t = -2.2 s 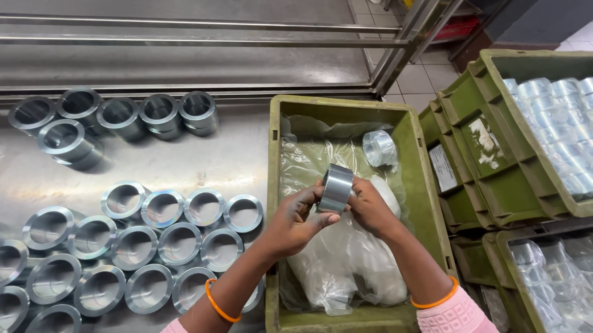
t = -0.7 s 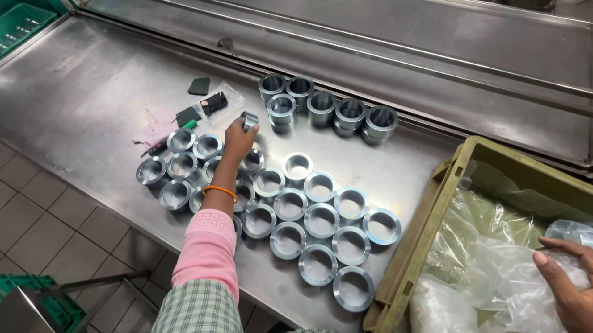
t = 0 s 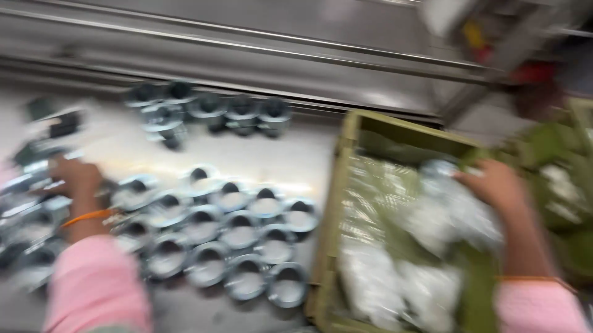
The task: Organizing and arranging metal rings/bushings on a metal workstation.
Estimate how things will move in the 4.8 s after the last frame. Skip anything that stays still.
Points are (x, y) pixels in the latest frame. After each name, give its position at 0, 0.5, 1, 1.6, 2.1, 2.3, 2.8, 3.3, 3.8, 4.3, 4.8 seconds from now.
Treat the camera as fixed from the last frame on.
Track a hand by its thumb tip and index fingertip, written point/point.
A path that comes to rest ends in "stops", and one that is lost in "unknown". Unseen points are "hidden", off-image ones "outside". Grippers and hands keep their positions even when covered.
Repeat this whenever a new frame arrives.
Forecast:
shiny metal ring: (57, 161) hidden hidden hidden hidden hidden hidden hidden (83, 152) (83, 152) hidden
shiny metal ring: (440, 178) (436, 166) (395, 172) (406, 174) (407, 176) (397, 170) (424, 177) (427, 179) (421, 174) (160, 139) (109, 160)
clear plastic sleeve: (445, 220) (431, 208) (422, 228) (439, 212) (477, 184) (468, 202) (466, 217) (466, 217) (466, 217) (415, 223) (447, 196)
left hand: (82, 165)/(66, 162) (302, 148)/(307, 129) (389, 161)/(392, 157) (372, 154)/(400, 165) (399, 187)/(396, 175) (397, 184)/(386, 173) (410, 192)/(409, 184) (417, 211)/(419, 195) (405, 202)/(404, 184) (177, 140)/(163, 138) (162, 155)/(139, 147)
right hand: (452, 177)/(475, 165) (438, 174)/(454, 160) (402, 194)/(402, 169) (407, 198)/(412, 169) (472, 174)/(480, 176) (477, 181)/(480, 164) (417, 181)/(414, 172) (420, 180)/(419, 166) (416, 186)/(420, 178) (422, 182)/(421, 177) (441, 173)/(439, 168)

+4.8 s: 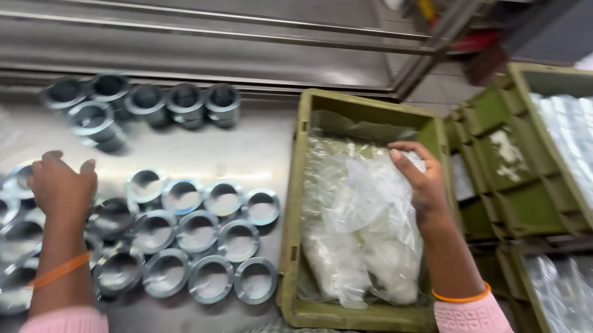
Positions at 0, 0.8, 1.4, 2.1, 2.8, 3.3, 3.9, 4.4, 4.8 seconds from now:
shiny metal ring: (25, 180) (74, 160) stops
clear plastic sleeve: (371, 194) (442, 261) (379, 328) (430, 327) (368, 207) (380, 193) (401, 191) (404, 182) (388, 203)
clear plastic bag: hidden (336, 171) (367, 177) (358, 197) (355, 196) (366, 175) (383, 177) (366, 185) (352, 204)
left hand: (99, 165)/(69, 160) (313, 158)/(312, 141) (337, 164)/(342, 149) (346, 185)/(353, 174) (361, 192)/(361, 179) (353, 174)/(371, 172) (377, 211)/(390, 186) (359, 186)/(358, 152) (396, 244)/(411, 224)
right hand: (391, 157)/(391, 151) (479, 191)/(454, 209) (364, 313)/(338, 303) (415, 319)/(414, 321) (356, 233)/(388, 195) (382, 231)/(369, 220) (394, 210)/(399, 195) (367, 214)/(379, 184) (367, 215)/(381, 205)

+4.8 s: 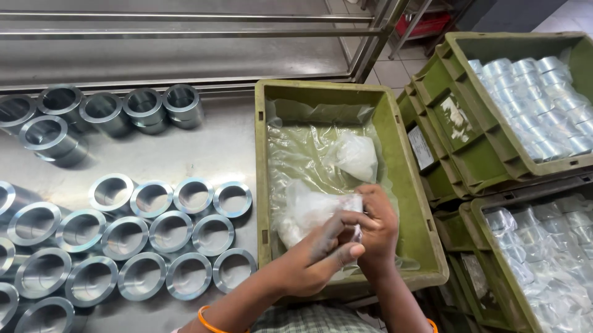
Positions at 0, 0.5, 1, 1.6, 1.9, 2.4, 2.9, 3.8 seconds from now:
clear plastic sleeve: (322, 209) (335, 214) (411, 124) (342, 144) (410, 178) (533, 231) outside hidden
clear plastic bag: (317, 207) (331, 211) (409, 121) (341, 142) (413, 172) (541, 225) outside hidden
small bundle of plastic bags: (356, 155) (356, 155) (356, 155) (345, 166) (412, 223) outside outside hidden
long bundle of plastic bags: (293, 233) (293, 233) (328, 254) (335, 258) (345, 252) (312, 256) outside hidden
crumpled bundle of plastic bags: (369, 243) (369, 243) (369, 243) (360, 243) (380, 271) (417, 309) outside hidden
left hand: (359, 242)/(373, 220) (362, 281)/(376, 256) (309, 254)/(350, 231) (316, 276)/(335, 246) (332, 267)/(336, 254) (327, 241)/(320, 224) (388, 328)/(385, 315) outside
right hand: (335, 216)/(347, 204) (349, 220)/(356, 220) (415, 156)/(410, 126) (334, 161)/(340, 134) (396, 187)/(419, 149) (550, 240)/(592, 203) outside outside

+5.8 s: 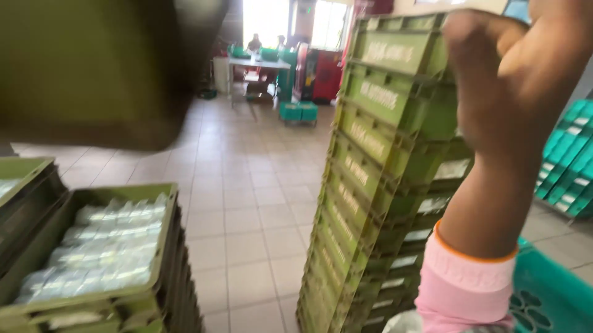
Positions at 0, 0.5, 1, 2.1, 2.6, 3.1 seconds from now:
green plastic crate with liner: hidden outside (502, 2) hidden hidden hidden
green crate of wrapped rings: (20, 190) (20, 190) (20, 190) (20, 190) (20, 190) outside
right hand: (453, 55)/outside (566, 104)/(583, 82) (504, 212)/(507, 202) (266, 254)/(263, 248) (21, 280)/(23, 277) outside

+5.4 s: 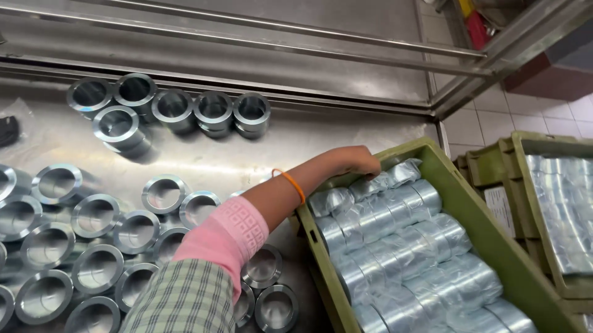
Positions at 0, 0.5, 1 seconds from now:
green crate of wrapped rings: (417, 254) (419, 238) (386, 227)
left hand: (369, 177)/(366, 176) (406, 153)/(404, 150) (345, 104)/(353, 61)

